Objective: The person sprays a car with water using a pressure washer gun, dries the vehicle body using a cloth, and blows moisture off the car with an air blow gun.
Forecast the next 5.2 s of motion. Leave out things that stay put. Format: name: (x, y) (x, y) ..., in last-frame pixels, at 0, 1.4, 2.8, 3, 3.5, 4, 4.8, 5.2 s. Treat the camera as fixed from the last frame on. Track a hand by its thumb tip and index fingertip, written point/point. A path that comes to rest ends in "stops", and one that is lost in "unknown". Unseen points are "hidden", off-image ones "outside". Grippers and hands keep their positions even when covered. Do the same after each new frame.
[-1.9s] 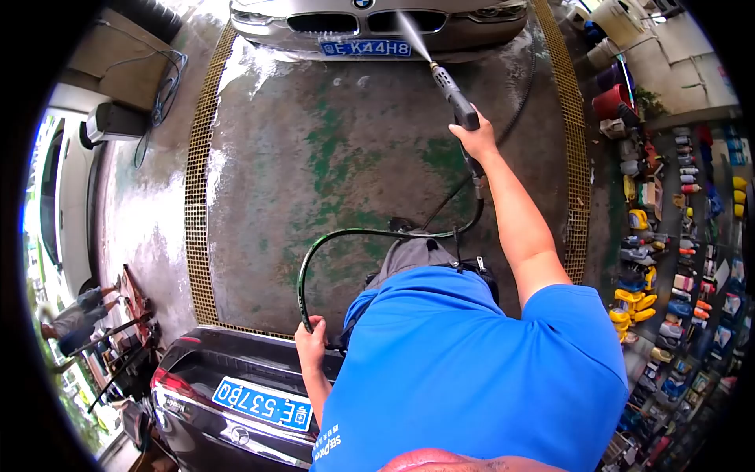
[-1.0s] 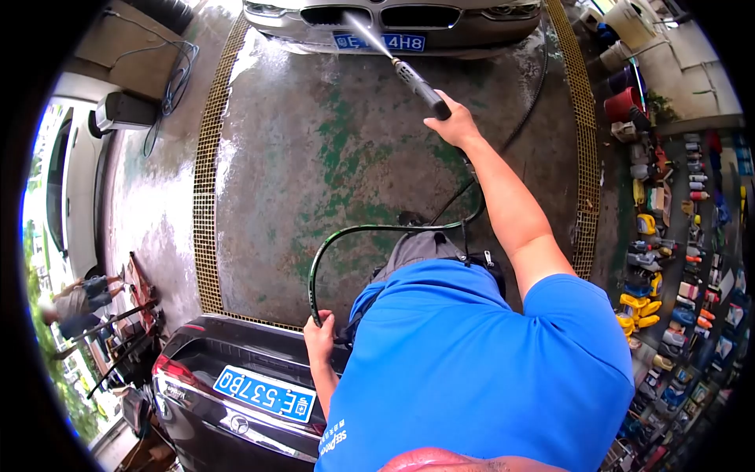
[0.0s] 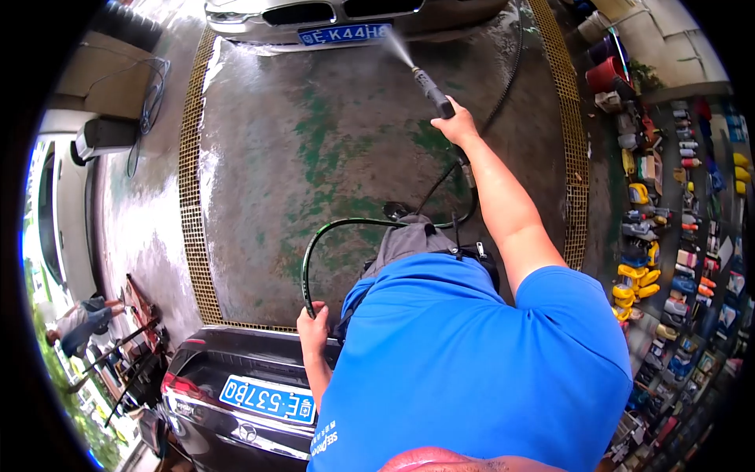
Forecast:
black pressure washer gun: (442, 105) (517, 90) (551, 82) (530, 79) (465, 73) (438, 82) (390, 69) (345, 91)
black and green pressure hose: (350, 221) (372, 170) (389, 142) (380, 150) (365, 178) (360, 185) (328, 187) (296, 213)
left hand: (325, 308)/(323, 305) (333, 250)/(330, 248) (346, 223)/(343, 220) (340, 226)/(336, 224) (336, 258)/(333, 257) (341, 268)/(338, 267) (322, 280)/(319, 278) (291, 292)/(289, 289)
right hand: (434, 119)/(443, 96) (505, 96)/(510, 98) (537, 85)/(540, 90) (520, 88)/(524, 91) (461, 90)/(466, 70) (436, 100)/(436, 74) (390, 88)/(391, 57) (349, 112)/(349, 79)

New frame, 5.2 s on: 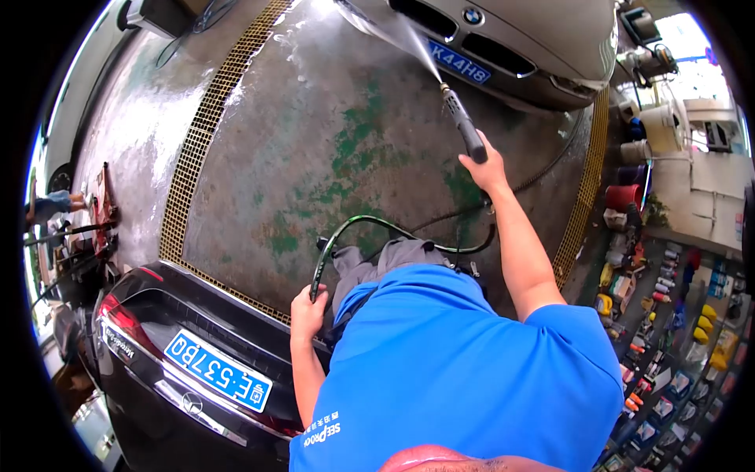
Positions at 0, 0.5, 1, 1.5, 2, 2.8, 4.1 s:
black pressure washer gun: (470, 137) (398, 123) (340, 80) (274, 78) (267, 65) (214, 34) outside
black and green pressure hose: (362, 218) (284, 229) (196, 202) (159, 174) (150, 137) (132, 81) (166, 2)
left hand: (324, 293)/(321, 288) (260, 313)/(260, 308) (184, 288)/(183, 283) (141, 239)/(142, 235) (124, 193)/(126, 187) (105, 122)/(107, 120) (134, 28)/(137, 28)
right hand: (462, 157)/(478, 128) (385, 145)/(404, 116) (327, 94)/(336, 95) (262, 94)/(277, 82) (254, 77)/(271, 71) (206, 42)/(213, 42) outside

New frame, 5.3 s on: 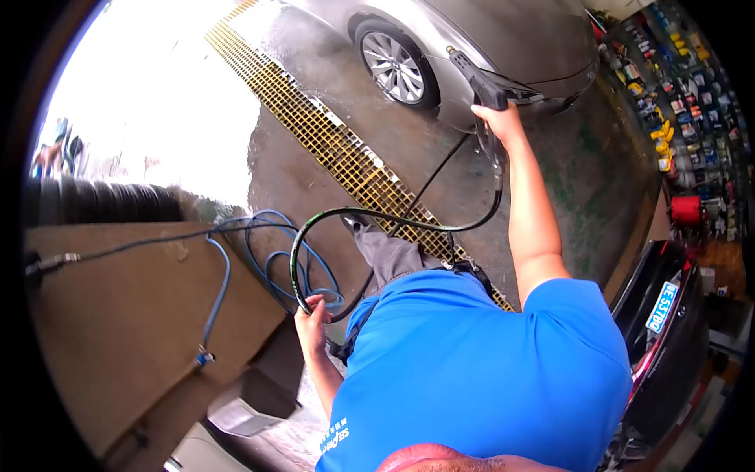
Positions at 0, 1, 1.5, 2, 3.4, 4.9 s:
black pressure washer gun: (487, 92) (414, 20) outside outside (335, 33) (341, 54)
black and green pressure hose: (348, 211) (293, 80) (248, 49) (239, 36) (262, 59) (271, 67)
left hand: (322, 301)/(322, 297) (239, 121)/(242, 120) (201, 91)/(204, 91) (190, 92)/(194, 93) (215, 78)/(218, 80) (222, 82)/(223, 85)
right hand: (474, 109)/(481, 109) (400, 32)/(414, 25) outside outside (321, 41)/(343, 32) (331, 63)/(347, 54)

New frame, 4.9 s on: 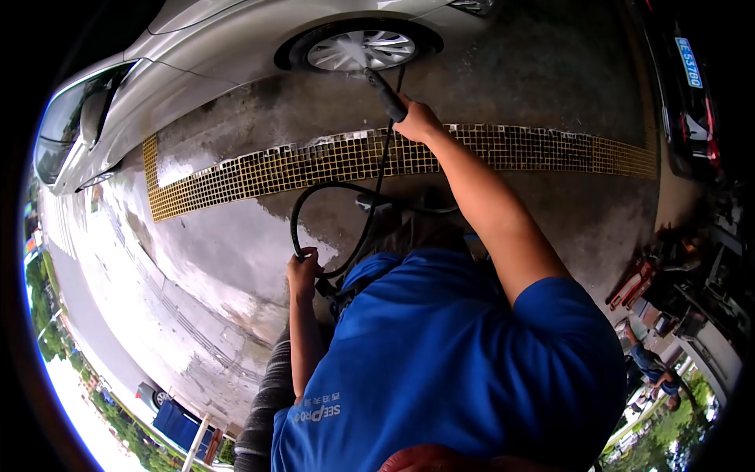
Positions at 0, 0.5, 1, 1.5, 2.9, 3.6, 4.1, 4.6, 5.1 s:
black pressure washer gun: (392, 103) (391, 92) (382, 97) (376, 100) (315, 124) (354, 132) (368, 131) (341, 130) (320, 133)
black and green pressure hose: (330, 184) (320, 188) (325, 186) (323, 196) (256, 220) (262, 214) (261, 221) (253, 233) (249, 225)
left hand: (314, 253)/(315, 252) (309, 258)/(310, 255) (312, 256)/(312, 254) (317, 267)/(317, 264) (259, 281)/(262, 278) (261, 280)/(264, 276) (264, 283)/(268, 280) (269, 290)/(272, 288) (264, 279)/(265, 276)
right hand: (397, 122)/(395, 97) (393, 112)/(393, 89) (389, 116)/(386, 95) (383, 115)/(381, 95) (310, 139)/(318, 117) (342, 143)/(355, 127) (359, 145)/(368, 135) (334, 147)/(342, 134) (312, 146)/(322, 130)

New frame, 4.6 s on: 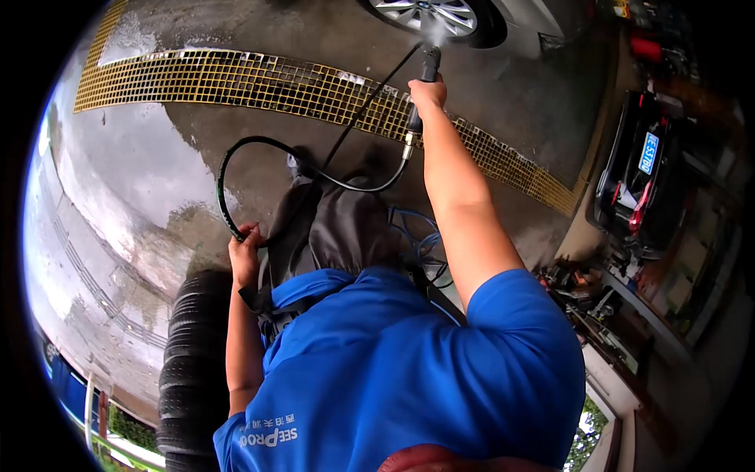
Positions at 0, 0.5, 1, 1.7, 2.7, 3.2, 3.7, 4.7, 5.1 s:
black pressure washer gun: (428, 73) (399, 61) (342, 54) (328, 54) (356, 51) (354, 61) (352, 61) (342, 57) (333, 52)
black and green pressure hose: (254, 139) (238, 127) (218, 90) (209, 89) (219, 84) (234, 87) stops
left hand: (255, 228)/(257, 225) (240, 210)/(241, 206) (201, 142)/(203, 141) (202, 133)/(205, 130) (209, 126)/(212, 124) (216, 133)/(219, 131) stops
right hand: (411, 84)/(423, 77) (381, 69)/(400, 60) (329, 59)/(346, 50) (320, 50)/(332, 45) (348, 44)/(364, 40) (349, 52)/(359, 49) (346, 56)/(355, 52) (334, 56)/(343, 51) (326, 57)/(334, 52)

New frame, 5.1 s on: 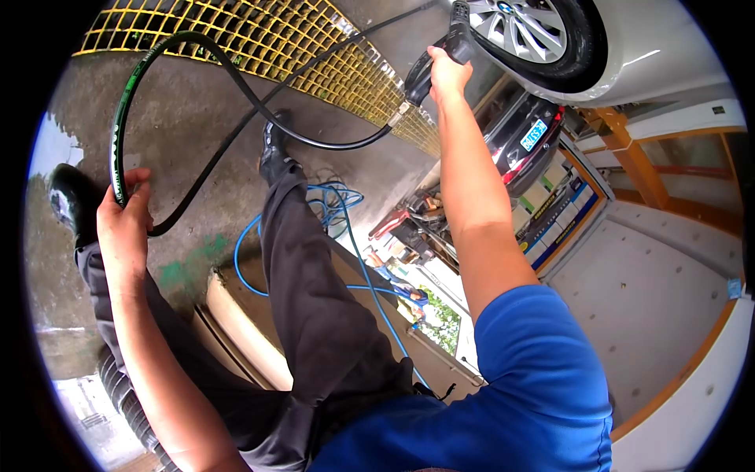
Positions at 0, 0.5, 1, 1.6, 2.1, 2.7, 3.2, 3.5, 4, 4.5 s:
black pressure washer gun: (448, 50) (461, 51) (452, 51) (461, 61) (453, 63) (462, 92) (468, 105) (466, 114) (526, 149) (559, 199)
black and green pressure hose: (195, 38) (206, 36) (202, 33) (215, 37) (215, 33) (227, 36) (236, 38) (237, 42) (305, 91) (573, 236)
left hand: (143, 187)/(147, 176) (146, 185)/(151, 174) (146, 182)/(150, 173) (148, 181)/(152, 173) (148, 181)/(152, 173) (149, 181)/(150, 173) (150, 176)/(153, 168) (147, 177)/(150, 170) (216, 327)/(209, 307) (480, 448)/(478, 440)
right hand: (432, 47)/(446, 48) (442, 48)/(453, 47) (437, 47)/(448, 47) (438, 58)/(449, 58) (432, 59)/(457, 56) (442, 85)/(453, 89) (450, 97)/(462, 100) (446, 107)/(457, 109) (510, 147)/(513, 145) (555, 199)/(549, 198)

